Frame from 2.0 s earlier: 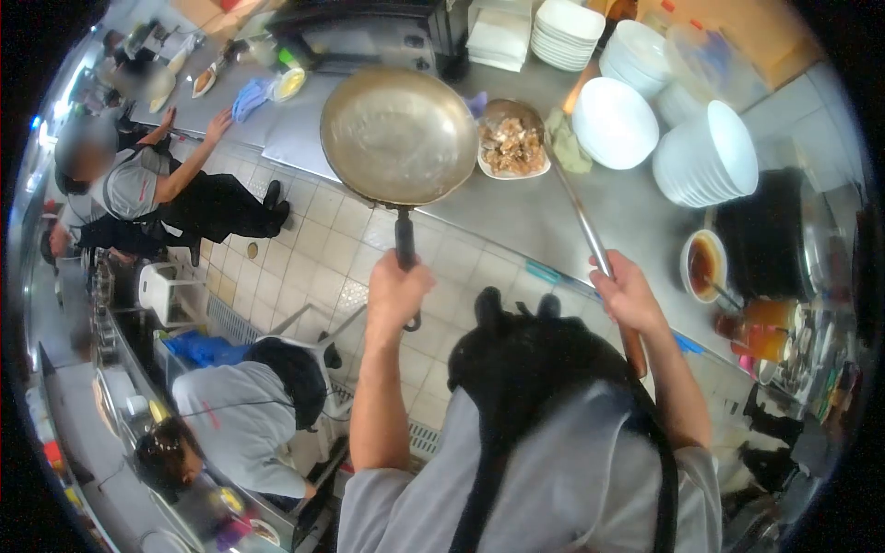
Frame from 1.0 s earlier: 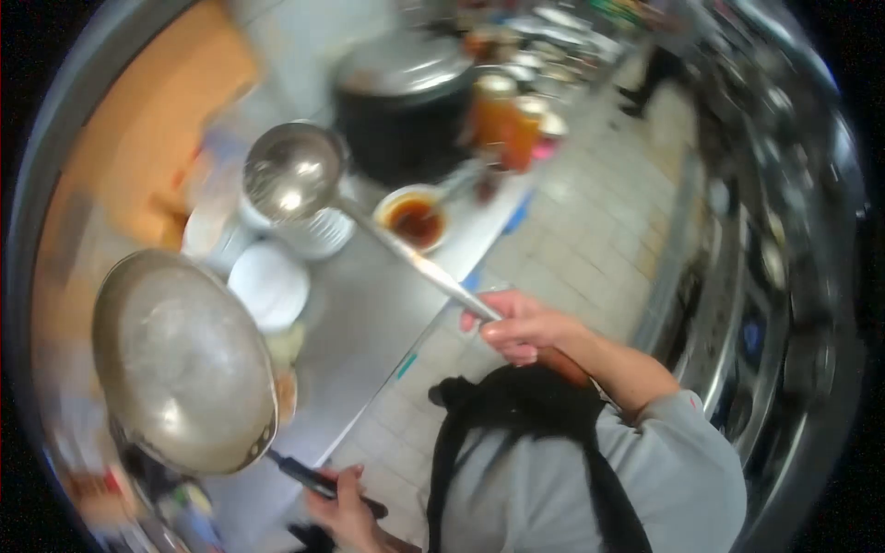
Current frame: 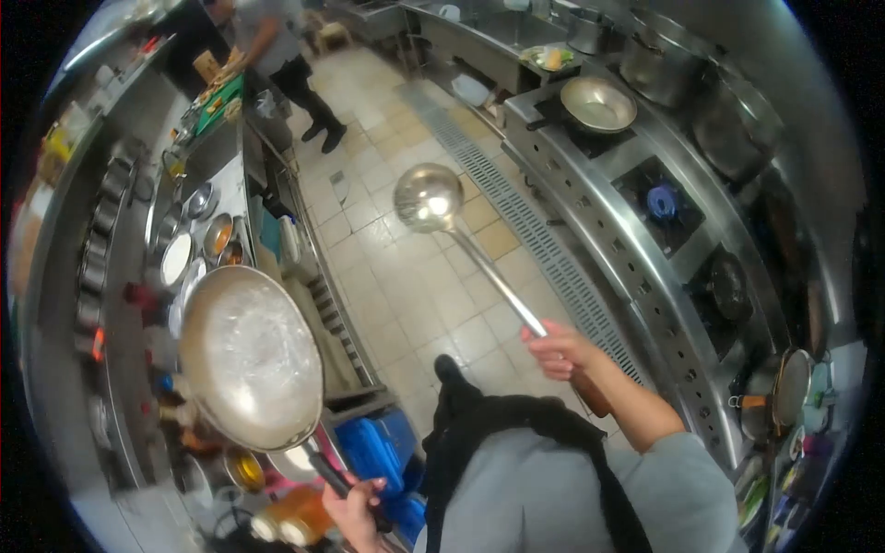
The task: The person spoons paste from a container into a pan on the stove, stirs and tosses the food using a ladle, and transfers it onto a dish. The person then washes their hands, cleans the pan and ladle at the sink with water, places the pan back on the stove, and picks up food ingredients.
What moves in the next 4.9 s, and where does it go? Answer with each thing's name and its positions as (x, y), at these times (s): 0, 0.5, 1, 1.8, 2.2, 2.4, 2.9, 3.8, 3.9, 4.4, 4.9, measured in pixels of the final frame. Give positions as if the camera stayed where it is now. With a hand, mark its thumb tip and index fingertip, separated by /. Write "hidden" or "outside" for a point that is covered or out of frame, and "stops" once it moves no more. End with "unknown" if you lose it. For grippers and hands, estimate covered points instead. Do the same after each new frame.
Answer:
metal frying pan with black handle: (252, 359) (319, 142) (358, 75) outside outside outside (514, 20) (527, 2) stops
long steel ladle with wooden handle: (487, 270) (494, 159) (480, 67) (479, 17) (522, 18) (520, 16) (523, 22) (519, 30) (520, 28) (517, 19) (521, 13)
left hand: (363, 482)/(353, 481) (322, 260)/(324, 255) (365, 142)/(364, 142) (397, 31)/(397, 32) (454, 7)/(452, 10) (468, 12)/(465, 15) (489, 41)/(485, 44) (561, 15)/(563, 18) (558, 15)/(560, 17) (530, 16)/(534, 17) (537, 15)/(540, 19)
right hand: (533, 346)/(528, 339) (510, 220)/(508, 215) (493, 89)/(494, 92) (464, 28)/(467, 29) (506, 27)/(509, 29) (509, 22)/(511, 24) (507, 19)/(510, 24) (504, 22)/(512, 23) (505, 20)/(512, 21) (508, 15)/(516, 15) (506, 5)/(506, 10)

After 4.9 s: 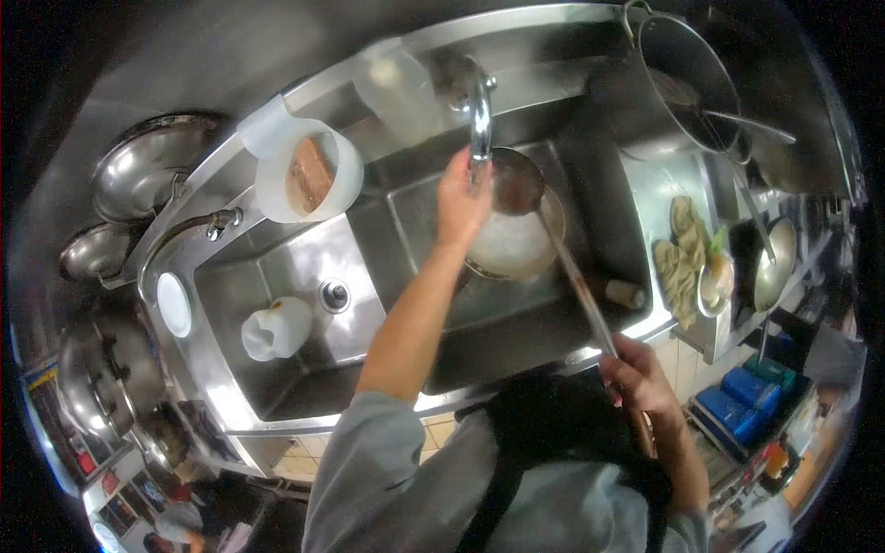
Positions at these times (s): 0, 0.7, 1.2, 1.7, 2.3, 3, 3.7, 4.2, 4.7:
long steel ladle with wooden handle: (573, 276) (558, 282) (576, 275) (567, 279) (562, 278) (591, 286) (587, 272) (565, 278) (555, 277)
left hand: (486, 163)/(481, 155) (503, 192)/(493, 184) (483, 170)/(469, 177) (488, 163)/(494, 151) (519, 179)/(508, 176) (504, 160)/(493, 148) (506, 175)/(497, 169) (506, 168)/(489, 155) (470, 168)/(480, 166)
right hand: (606, 363)/(594, 349) (583, 376)/(574, 356) (609, 387)/(604, 369) (607, 384)/(599, 365) (589, 378)/(578, 356) (622, 394)/(615, 377) (616, 379)/(608, 357) (591, 378)/(584, 358) (594, 363)/(597, 337)

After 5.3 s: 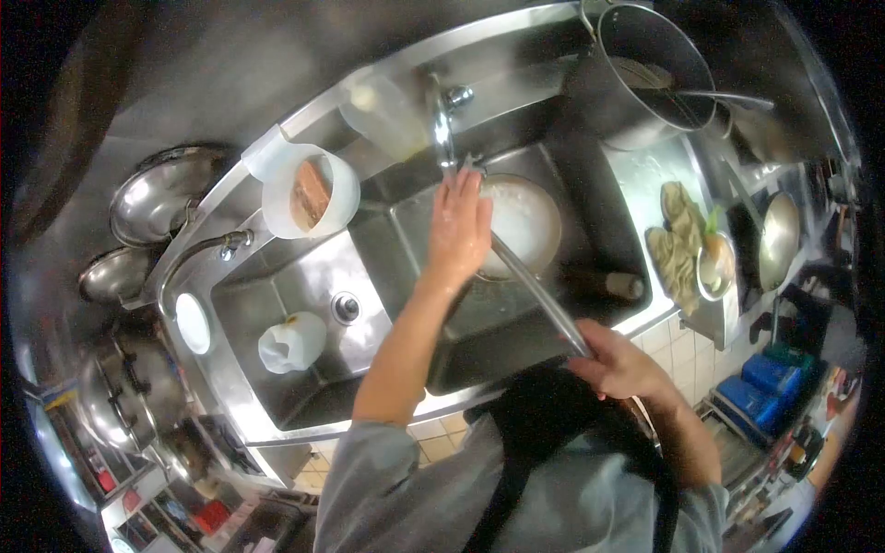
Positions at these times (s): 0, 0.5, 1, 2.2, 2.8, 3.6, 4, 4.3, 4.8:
long steel ladle with wooden handle: (538, 292) (547, 298) (586, 265) (531, 264) (566, 287) (562, 290) (558, 274) (563, 274) (582, 277)
left hand: (486, 201)/(476, 174) (505, 189)/(498, 191) (499, 171)/(508, 177) (511, 221)/(519, 207) (478, 205)/(486, 184) (480, 169)/(484, 159) (514, 202)/(508, 184) (512, 215)/(508, 197) (475, 170)/(462, 158)
right hand: (576, 368)/(568, 347) (605, 380)/(602, 343) (606, 354)/(601, 333) (568, 338)/(565, 318) (603, 376)/(594, 360) (601, 384)/(594, 366) (587, 363)/(581, 343) (591, 368)/(587, 346) (614, 378)/(605, 354)

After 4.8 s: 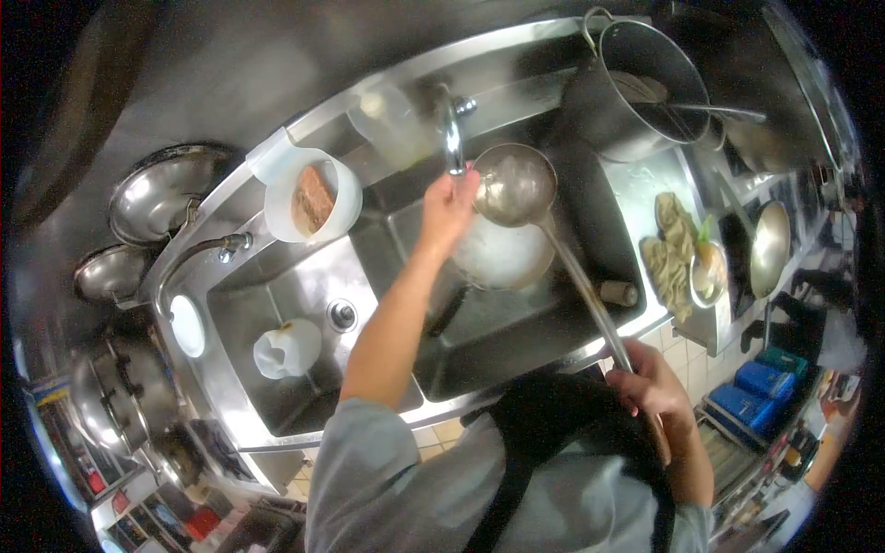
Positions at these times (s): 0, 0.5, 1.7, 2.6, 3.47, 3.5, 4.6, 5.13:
metal frying pan with black handle: (502, 245) (502, 245) (502, 245) (502, 245) (485, 263) (484, 264) (474, 258) (493, 269)
long steel ladle with wooden handle: (581, 283) (567, 289) (692, 162) stops
brown scouring pad: (314, 196) (314, 196) (310, 188) (495, 210) (495, 299) (498, 300) (499, 278) (472, 276)
left hand: (479, 179)/(465, 167) (499, 197)/(494, 214) (326, 192)/(312, 179) (473, 204)/(480, 204) (465, 326)/(460, 335) (463, 326)/(460, 338) (455, 319)/(451, 338) (468, 324)/(466, 344)
right hand: (613, 379)/(604, 357) (632, 356)/(629, 323) (754, 215)/(756, 178) (507, 211)/(503, 191) (505, 296)/(503, 290) (509, 300)/(506, 294) (500, 285)/(500, 279) (487, 283)/(484, 279)

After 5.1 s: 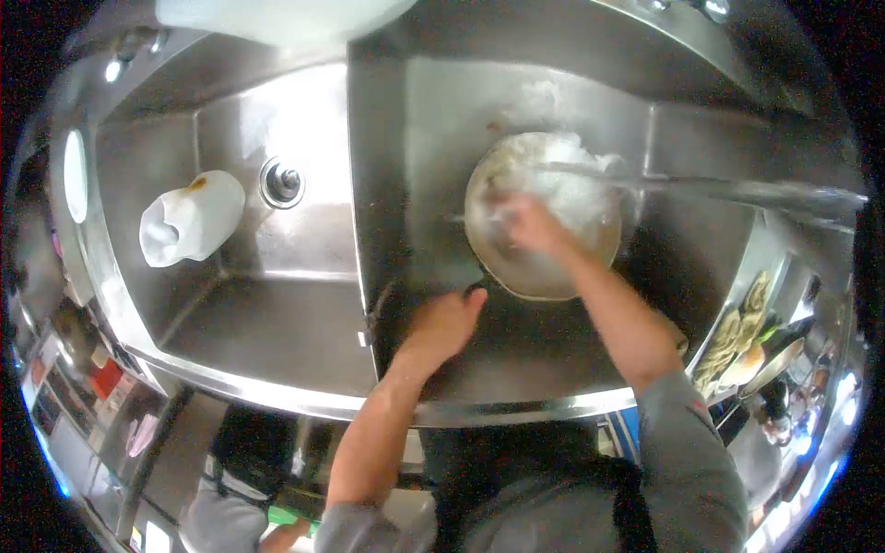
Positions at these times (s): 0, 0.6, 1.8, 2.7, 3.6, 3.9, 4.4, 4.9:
metal frying pan with black handle: (543, 217) (549, 234) (534, 219) (544, 234) (638, 347) (534, 238) (546, 200) (625, 70)
brown scouring pad: (496, 202) (544, 179) (515, 155) (554, 214) (531, 291) (603, 278) outside outside
left hand: (483, 292)/(461, 311) (489, 303)/(462, 319) (498, 324)/(480, 338) (509, 391)/(493, 398) (540, 515)/(527, 506) (432, 397)/(417, 389) (545, 329)/(545, 343) (809, 167)/(775, 152)
right hand: (515, 224)/(511, 214) (544, 194)/(540, 177) (515, 169)/(513, 152) (548, 220)/(549, 210) (602, 384)/(597, 368) (656, 411)/(667, 380) unknown

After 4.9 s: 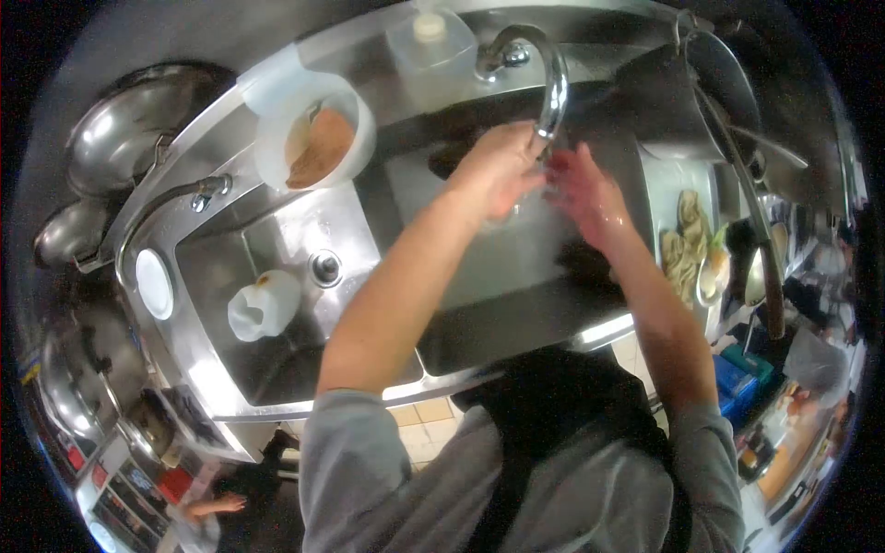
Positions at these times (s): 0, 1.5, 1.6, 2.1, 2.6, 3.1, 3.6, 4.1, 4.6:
metal frying pan with black handle: (451, 158) (563, 225) (582, 221) (600, 206) (600, 200) (606, 241) (589, 210) (563, 211) (563, 203)
left hand: (549, 132)/(550, 133) (558, 149)/(555, 137) (540, 153)/(530, 145) (522, 152)/(514, 148) (507, 140)/(506, 128) (546, 201)/(553, 183) (508, 164)/(500, 146) (515, 277)/(506, 243) (511, 291)/(497, 248)
right hand: (584, 146)/(553, 153) (634, 370)/(628, 354) (646, 375)/(640, 364) (647, 373)/(639, 357) (649, 362)/(638, 342) (659, 381)/(665, 357) (632, 361)/(624, 343) (619, 362)/(612, 343) (620, 354)/(616, 338)

